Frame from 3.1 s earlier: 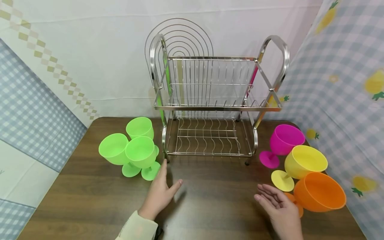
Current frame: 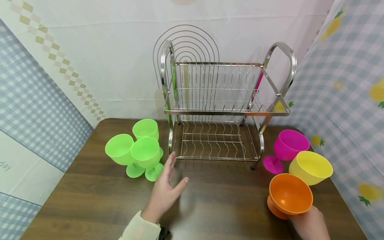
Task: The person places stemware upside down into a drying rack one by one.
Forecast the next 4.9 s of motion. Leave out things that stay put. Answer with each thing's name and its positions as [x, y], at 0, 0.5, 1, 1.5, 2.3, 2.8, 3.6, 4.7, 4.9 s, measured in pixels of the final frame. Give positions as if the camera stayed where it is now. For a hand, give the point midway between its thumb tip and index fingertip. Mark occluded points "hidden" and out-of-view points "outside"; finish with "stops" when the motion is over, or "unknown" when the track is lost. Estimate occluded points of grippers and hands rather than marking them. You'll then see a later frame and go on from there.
orange plastic goblet: [289, 197] [279, 197] [270, 194] [256, 191] [245, 194] [241, 197] [239, 193] [237, 188] [239, 189]
left hand: [182, 164] [194, 166] [203, 163] [214, 168] [229, 179] [232, 187] [233, 190] [229, 185] [230, 186]
right hand: [290, 206] [284, 206] [275, 204] [262, 202] [257, 204] [255, 202] [255, 196] unknown

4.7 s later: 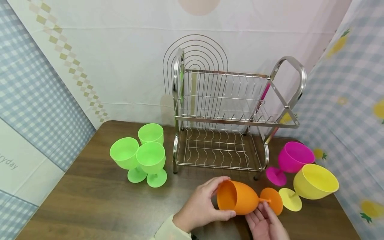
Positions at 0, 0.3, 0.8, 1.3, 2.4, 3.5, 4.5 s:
orange plastic goblet: [245, 199] [245, 199] [250, 200] [264, 200] [282, 196] [286, 185] [290, 172]
left hand: [235, 195] [236, 195] [235, 193] [209, 169] [177, 154] [178, 157] [178, 158]

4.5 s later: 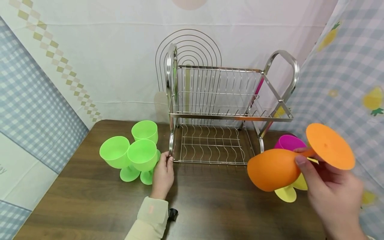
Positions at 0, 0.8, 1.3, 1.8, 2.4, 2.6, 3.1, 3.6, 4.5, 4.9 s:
orange plastic goblet: [285, 165] [289, 150] [294, 143] [298, 134] [306, 116] [308, 112] [303, 99] [290, 93] [282, 87] [279, 86]
right hand: [301, 153] [302, 136] [307, 129] [310, 117] [321, 94] [323, 87] [318, 73] [300, 69] [290, 62] [287, 61]

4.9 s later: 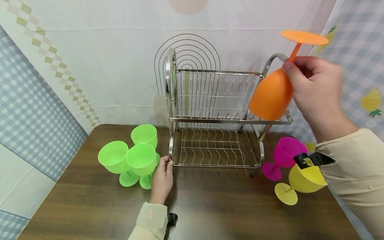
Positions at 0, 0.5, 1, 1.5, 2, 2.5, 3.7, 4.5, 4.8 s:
orange plastic goblet: [277, 88] [274, 89] [271, 85] [268, 87] [263, 92] stops
right hand: [285, 64] [280, 65] [278, 62] [274, 65] [268, 74] [267, 76] [297, 82] [308, 128] [304, 148]

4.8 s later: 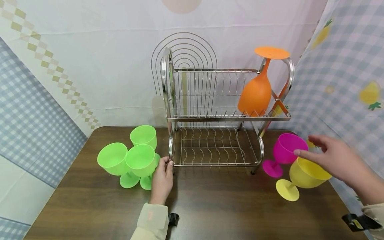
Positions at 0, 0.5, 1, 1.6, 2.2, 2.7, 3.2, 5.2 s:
yellow plastic goblet: [305, 175] [305, 175] [303, 175] [294, 173] [289, 174] [284, 173] [281, 174] [253, 182]
left hand: [173, 160] [173, 160] [173, 158] [174, 155] [184, 157] [195, 164] [198, 166] [217, 183]
right hand: [303, 143] [308, 159] [306, 162] [306, 162] [304, 163] [303, 163] [300, 166] [272, 176]

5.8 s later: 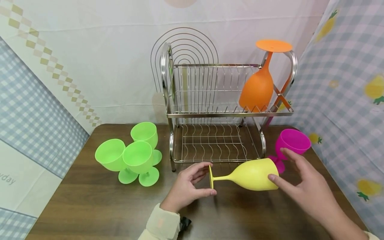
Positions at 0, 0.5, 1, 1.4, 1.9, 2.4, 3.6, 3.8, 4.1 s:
yellow plastic goblet: [250, 175] [247, 176] [252, 176] [254, 179] [253, 183] [250, 187] [260, 141] [257, 126] [261, 106]
left hand: [216, 178] [216, 178] [217, 178] [219, 180] [216, 175] [191, 156] [174, 155] stops
right hand: [274, 163] [239, 174] [231, 176] [235, 181] [229, 179] [237, 172] [262, 118] [263, 102] [268, 78]

